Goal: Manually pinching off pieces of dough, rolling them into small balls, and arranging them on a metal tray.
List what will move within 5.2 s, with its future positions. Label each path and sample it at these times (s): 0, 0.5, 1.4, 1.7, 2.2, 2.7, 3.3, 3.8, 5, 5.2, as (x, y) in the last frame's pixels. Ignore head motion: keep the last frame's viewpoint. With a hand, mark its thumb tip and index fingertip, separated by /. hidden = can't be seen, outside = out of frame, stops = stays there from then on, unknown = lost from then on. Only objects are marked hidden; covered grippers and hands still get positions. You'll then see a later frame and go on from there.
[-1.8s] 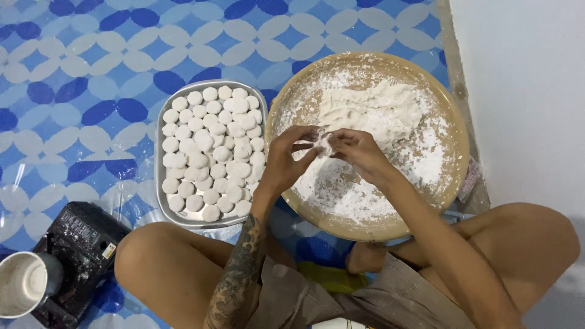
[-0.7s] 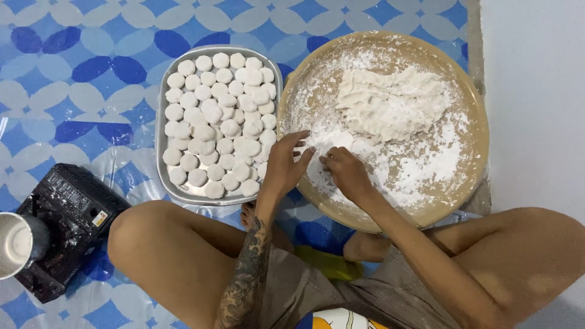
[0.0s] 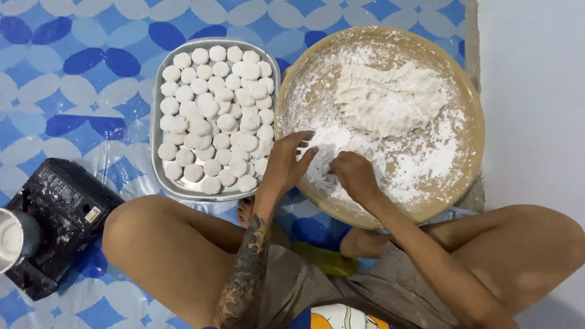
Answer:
small white dough ball: (331, 171) (335, 162) (333, 170) (345, 171) (337, 171) (340, 165) (337, 165) (332, 165) (345, 132) (338, 132)
left hand: (314, 147)/(313, 133) (318, 163)/(322, 151) (319, 163)/(324, 152) (316, 162)/(319, 149) (317, 159)/(320, 146) (317, 157)/(320, 144) (316, 157)/(320, 145) (318, 160)/(322, 149) (339, 139)/(339, 128) (332, 134)/(329, 124)
right hand: (335, 168)/(333, 170) (340, 172)/(339, 152) (340, 177)/(336, 167) (348, 180)/(348, 166) (342, 174)/(338, 171) (344, 172)/(340, 162) (339, 169)/(337, 162) (338, 172)/(333, 163) (349, 135)/(354, 125) (334, 143)/(340, 124)

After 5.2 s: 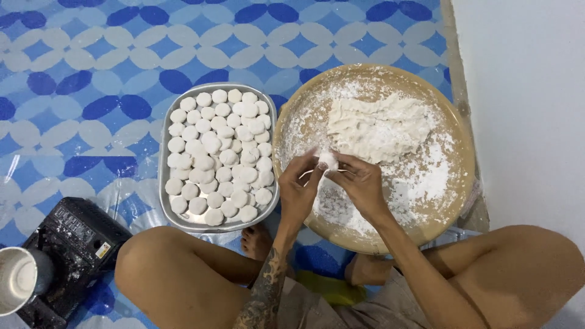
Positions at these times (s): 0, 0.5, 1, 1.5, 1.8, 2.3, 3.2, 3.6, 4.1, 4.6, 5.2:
left hand: (322, 164)/(319, 155) (319, 162)/(318, 149) (321, 162)/(320, 152) (323, 162)/(319, 150) (320, 160)/(319, 152) (317, 160)/(316, 143) (323, 163)/(317, 146) stops
right hand: (325, 172)/(330, 154) (331, 162)/(332, 154) (327, 163)/(332, 152) (330, 159)/(335, 151) (326, 158)/(332, 151) (333, 159)/(332, 156) (333, 161)/(335, 152) (332, 157)/(335, 151) (332, 159)/(334, 149) (337, 157)/(342, 146) (330, 161)/(334, 152)

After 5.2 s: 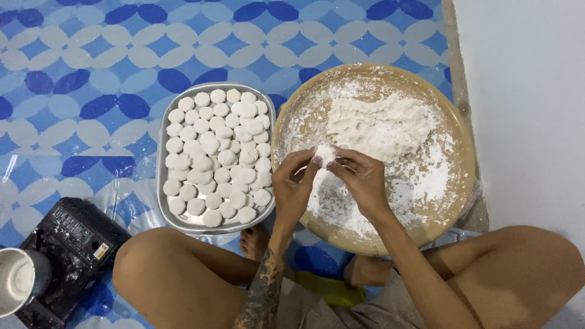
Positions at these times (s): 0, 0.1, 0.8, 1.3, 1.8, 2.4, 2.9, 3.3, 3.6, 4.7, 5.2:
small white dough ball: (324, 155) (327, 158) (329, 158) (325, 157) (321, 159) (330, 159) (327, 160) (323, 194) (327, 190) (325, 157) (331, 161)
left hand: (315, 160)/(316, 151) (321, 162)/(321, 156) (324, 165)/(319, 153) (316, 160)/(316, 149) (314, 157)/(317, 146) (325, 166)/(320, 151) (321, 168)/(314, 149) (304, 165)/(295, 145) (307, 167)/(299, 149) (319, 163)/(318, 149) (329, 167)/(324, 156)
right hand: (329, 164)/(333, 154) (332, 160)/(334, 151) (333, 157)/(335, 150) (328, 162)/(334, 150) (328, 167)/(330, 159) (333, 159)/(339, 149) (329, 169)/(336, 158) (330, 198)/(325, 196) (333, 194)/(326, 188) (339, 166)/(341, 149) (336, 163)/(341, 154)

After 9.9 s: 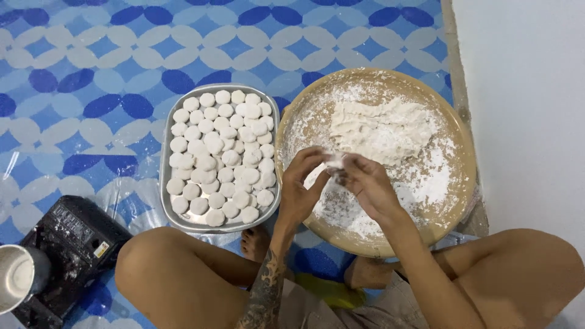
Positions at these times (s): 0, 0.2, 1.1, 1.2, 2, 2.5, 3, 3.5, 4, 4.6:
small white dough ball: (335, 162) (333, 158) (334, 161) (334, 162) (336, 161) (332, 157) (337, 163) (321, 164) (234, 173) (244, 170)
left hand: (331, 169)/(331, 156) (332, 166)/(327, 146) (329, 165)/(329, 155) (329, 164)/(328, 155) (330, 165)/(324, 148) (321, 160)/(320, 152) (338, 171)/(332, 157) (313, 169)/(313, 158) (224, 179)/(221, 170) (233, 175)/(227, 163)
right hand: (344, 163)/(341, 158) (338, 165)/(343, 153) (338, 162)/(344, 151) (342, 160)/(347, 153) (343, 162)/(347, 152) (336, 165)/(342, 152) (339, 163)/(344, 149) (324, 169)/(331, 156) (237, 176)/(239, 165) (250, 174)/(244, 164)

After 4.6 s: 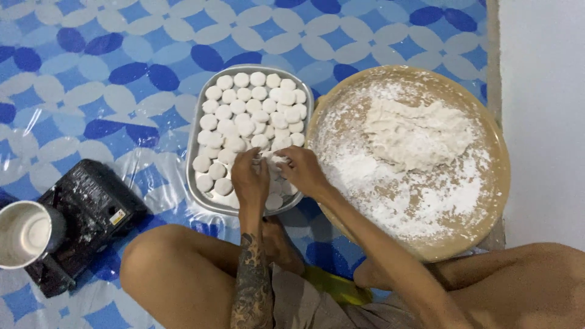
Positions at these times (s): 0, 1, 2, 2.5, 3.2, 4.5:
small white dough ball: (273, 159) (259, 163) stops
small white dough piece: hidden hidden hidden hidden (479, 174) (496, 167)
left hand: (262, 162)/(259, 150) (418, 175)/(428, 143) (416, 162)/(425, 144) (417, 165)/(428, 146) (415, 163)/(425, 145) (429, 183)/(426, 132)
right hand: (281, 163)/(275, 152) (440, 169)/(430, 147) (452, 173)/(454, 166) (444, 175)/(446, 164) (456, 176)/(471, 167) (478, 165)/(496, 161)

